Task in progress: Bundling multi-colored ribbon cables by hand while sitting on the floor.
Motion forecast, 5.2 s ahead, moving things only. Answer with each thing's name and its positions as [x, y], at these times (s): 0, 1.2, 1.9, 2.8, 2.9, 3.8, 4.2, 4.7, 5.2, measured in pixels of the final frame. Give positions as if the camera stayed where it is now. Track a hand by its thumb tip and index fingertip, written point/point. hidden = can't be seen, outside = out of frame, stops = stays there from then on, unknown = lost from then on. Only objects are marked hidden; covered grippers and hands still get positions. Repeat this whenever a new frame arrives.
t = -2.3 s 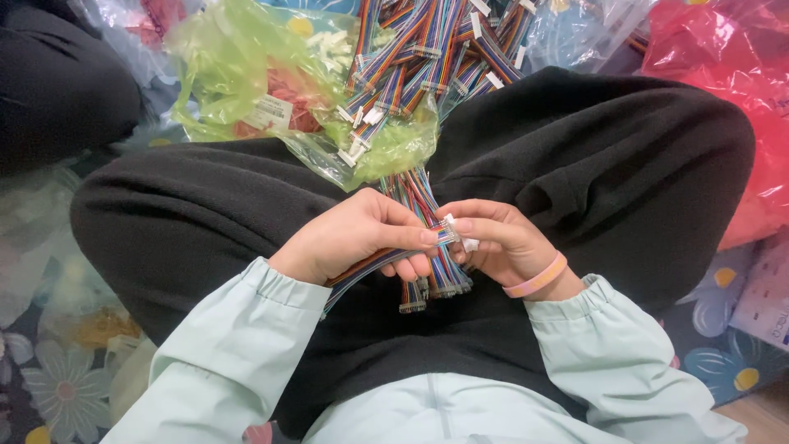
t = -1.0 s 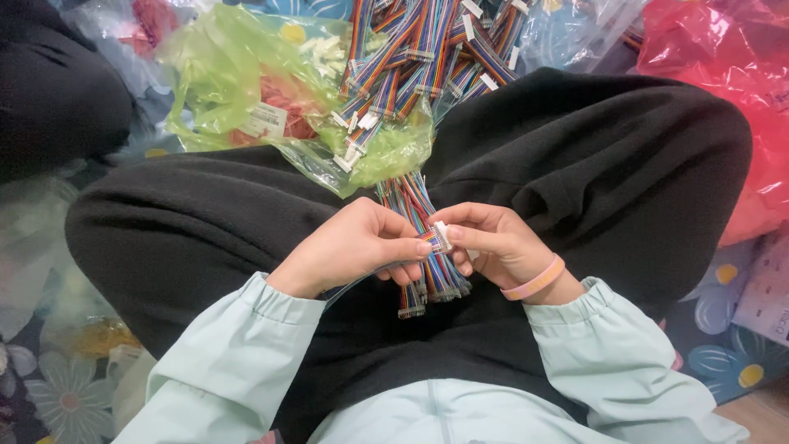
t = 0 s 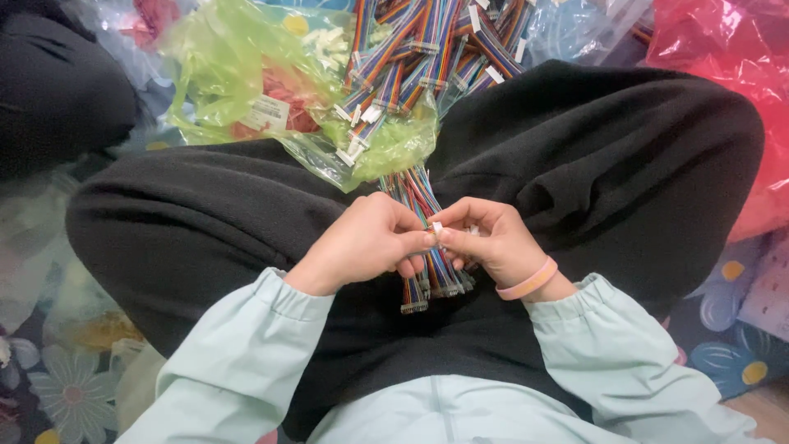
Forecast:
rainbow ribbon cable: [427, 231] [431, 222] [427, 225] [433, 233] [433, 233] [424, 221] [408, 72] [370, 16] [370, 16]
rainbow ribbon cable: hidden hidden hidden hidden hidden hidden hidden [457, 247] [450, 231]
white plastic connector housing: [438, 231] [449, 221] [451, 220] [454, 221] [453, 220] [454, 211] [438, 29] outside outside
left hand: [426, 243]/[426, 255] [434, 232]/[429, 251] [439, 235]/[431, 244] [427, 223]/[422, 236] [427, 219]/[421, 234] [435, 234]/[430, 240] [417, 97]/[413, 56] [445, 269]/[434, 249] [454, 241]/[469, 225]
right hand: [442, 236]/[438, 221] [447, 220]/[441, 209] [450, 220]/[442, 207] [451, 218]/[440, 210] [451, 218]/[440, 209] [451, 217]/[440, 208] [467, 221]/[447, 205] [502, 181]/[475, 157] [505, 178]/[485, 205]

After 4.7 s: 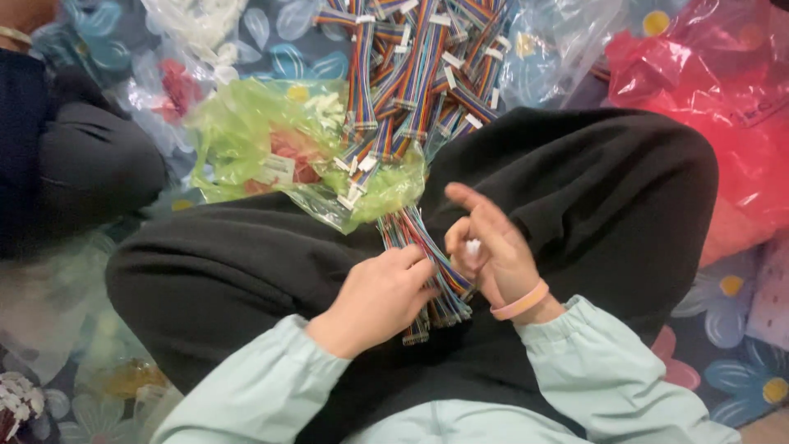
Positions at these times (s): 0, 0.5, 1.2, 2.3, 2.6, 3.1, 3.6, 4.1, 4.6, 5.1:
rainbow ribbon cable: [444, 274] [430, 263] [446, 283] [420, 218] [414, 202] [400, 208] [388, 223] [403, 300] [409, 307] [408, 291]
left hand: [434, 296]/[422, 277] [434, 272]/[447, 256] [435, 270]/[461, 264] [439, 285]/[466, 262] [431, 259]/[444, 241] [422, 240]/[436, 235] [389, 210]/[404, 209] [419, 254]/[431, 246] [435, 262]/[447, 256] [442, 248]/[449, 247]
right hand: [479, 211]/[455, 188] [482, 207]/[467, 233] [466, 254]/[455, 269] [467, 273]/[455, 276] [441, 272]/[432, 272] [432, 277]/[433, 279] [428, 282]/[432, 286] [451, 241]/[427, 236] [429, 254]/[418, 239] [451, 222]/[440, 222]

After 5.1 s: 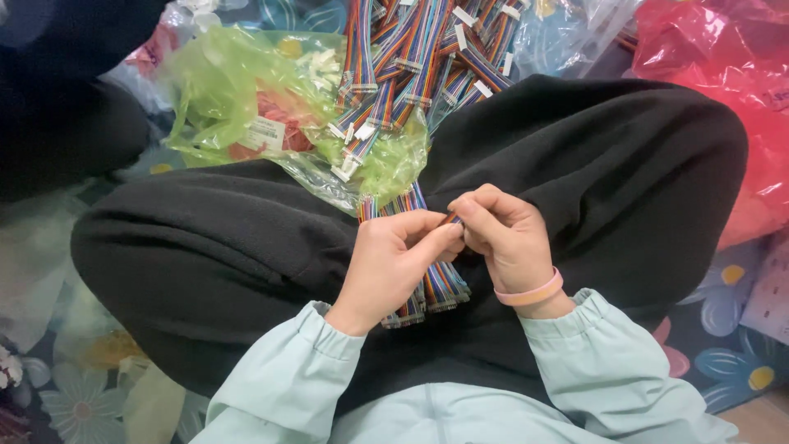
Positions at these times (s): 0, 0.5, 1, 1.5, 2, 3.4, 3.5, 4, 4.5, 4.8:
rainbow ribbon cable: [417, 274] [415, 258] [412, 266] [402, 268] [401, 271] [387, 274] [387, 274] [385, 272] [379, 274] [376, 275]
white plastic connector housing: hidden hidden hidden [460, 218] [457, 212] [459, 235] [460, 235] [460, 235] [454, 237] [450, 237]
left hand: [453, 230]/[460, 230] [439, 216]/[448, 218] [445, 228]/[455, 232] [439, 220]/[448, 224] [441, 237]/[450, 237] [441, 253]/[442, 261] [440, 252]/[440, 262] [439, 253]/[440, 261] [435, 253]/[435, 263] [431, 252]/[433, 261]
right hand: [463, 205]/[452, 204] [466, 202]/[447, 203] [466, 202]/[456, 223] [453, 226]/[448, 161] [456, 226]/[442, 195] [471, 234]/[458, 225] [470, 232]/[455, 224] [470, 232]/[451, 225] [464, 236]/[449, 227] [459, 235]/[446, 226]

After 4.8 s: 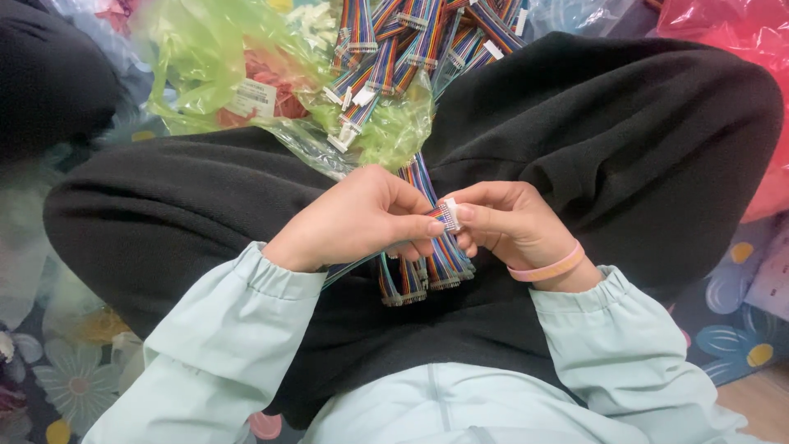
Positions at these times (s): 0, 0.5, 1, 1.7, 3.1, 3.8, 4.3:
rainbow ribbon cable: [374, 254] [369, 254] [427, 213] [425, 202] [398, 93] [396, 13] [396, 13]
rainbow ribbon cable: hidden hidden hidden hidden hidden [435, 204] [437, 187]
white plastic connector housing: [451, 213] [443, 205] [441, 210] [446, 199] [448, 33] outside outside
left hand: [432, 229]/[434, 238] [429, 219]/[433, 233] [425, 227]/[421, 244] [431, 209]/[423, 228] [402, 106]/[405, 84] [464, 270]/[458, 269] [463, 267]/[477, 236]
right hand: [461, 212]/[447, 202] [449, 207]/[443, 197] [445, 215]/[440, 205] [451, 198]/[443, 191] [465, 186]/[451, 183] [500, 158]/[470, 148] [469, 219]/[473, 252]

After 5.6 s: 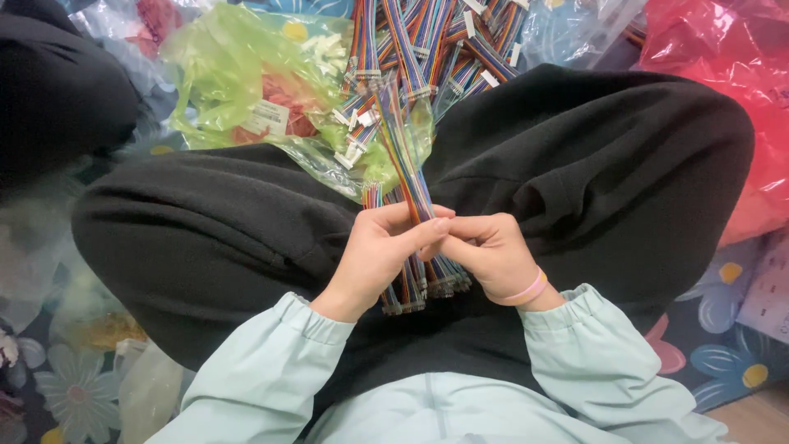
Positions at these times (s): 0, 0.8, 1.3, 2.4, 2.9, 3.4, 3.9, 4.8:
rainbow ribbon cable: [406, 166] [418, 162] [397, 188] [416, 273] [419, 268] [425, 269] [423, 268] [409, 235]
left hand: [450, 222]/[453, 215] [439, 215]/[458, 229] [400, 168]/[409, 162] [453, 235]/[452, 240] [450, 230]/[456, 232] [451, 229]/[458, 232] [452, 229]/[459, 231] [425, 185]/[437, 183]
right hand: [427, 232]/[420, 222] [442, 234]/[438, 242] [420, 258]/[429, 270] [452, 200]/[441, 220] [457, 200]/[447, 222] [455, 196]/[452, 229] [464, 193]/[458, 235] [454, 213]/[446, 176]

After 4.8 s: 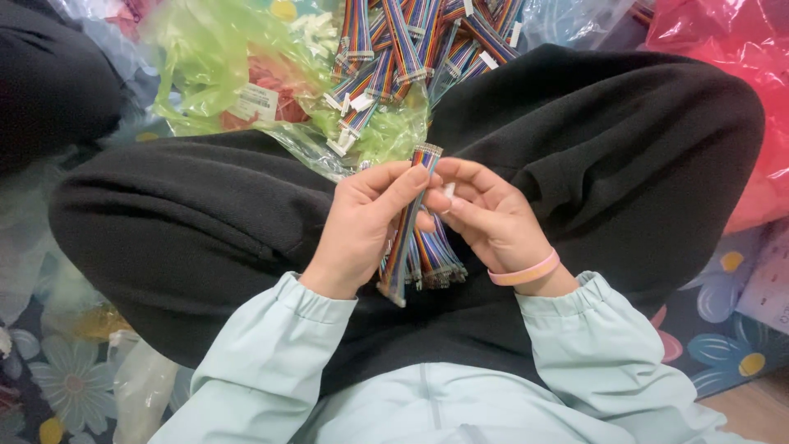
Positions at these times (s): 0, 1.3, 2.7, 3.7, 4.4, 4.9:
rainbow ribbon cable: [406, 224] [396, 262] [367, 250] [368, 251] [422, 220] [425, 220]
white plastic connector housing: [449, 191] hidden [442, 221] [438, 218] stops
left hand: [421, 172]/[434, 171] [446, 242]/[455, 245] [421, 237]/[422, 244] [418, 234]/[417, 243] [414, 229]/[415, 249] [418, 229]/[413, 250]
right hand: [452, 202]/[443, 164] [447, 232]/[434, 216] [451, 222]/[435, 205] [446, 218]/[434, 200] [440, 218]/[434, 201] [436, 222]/[430, 208]

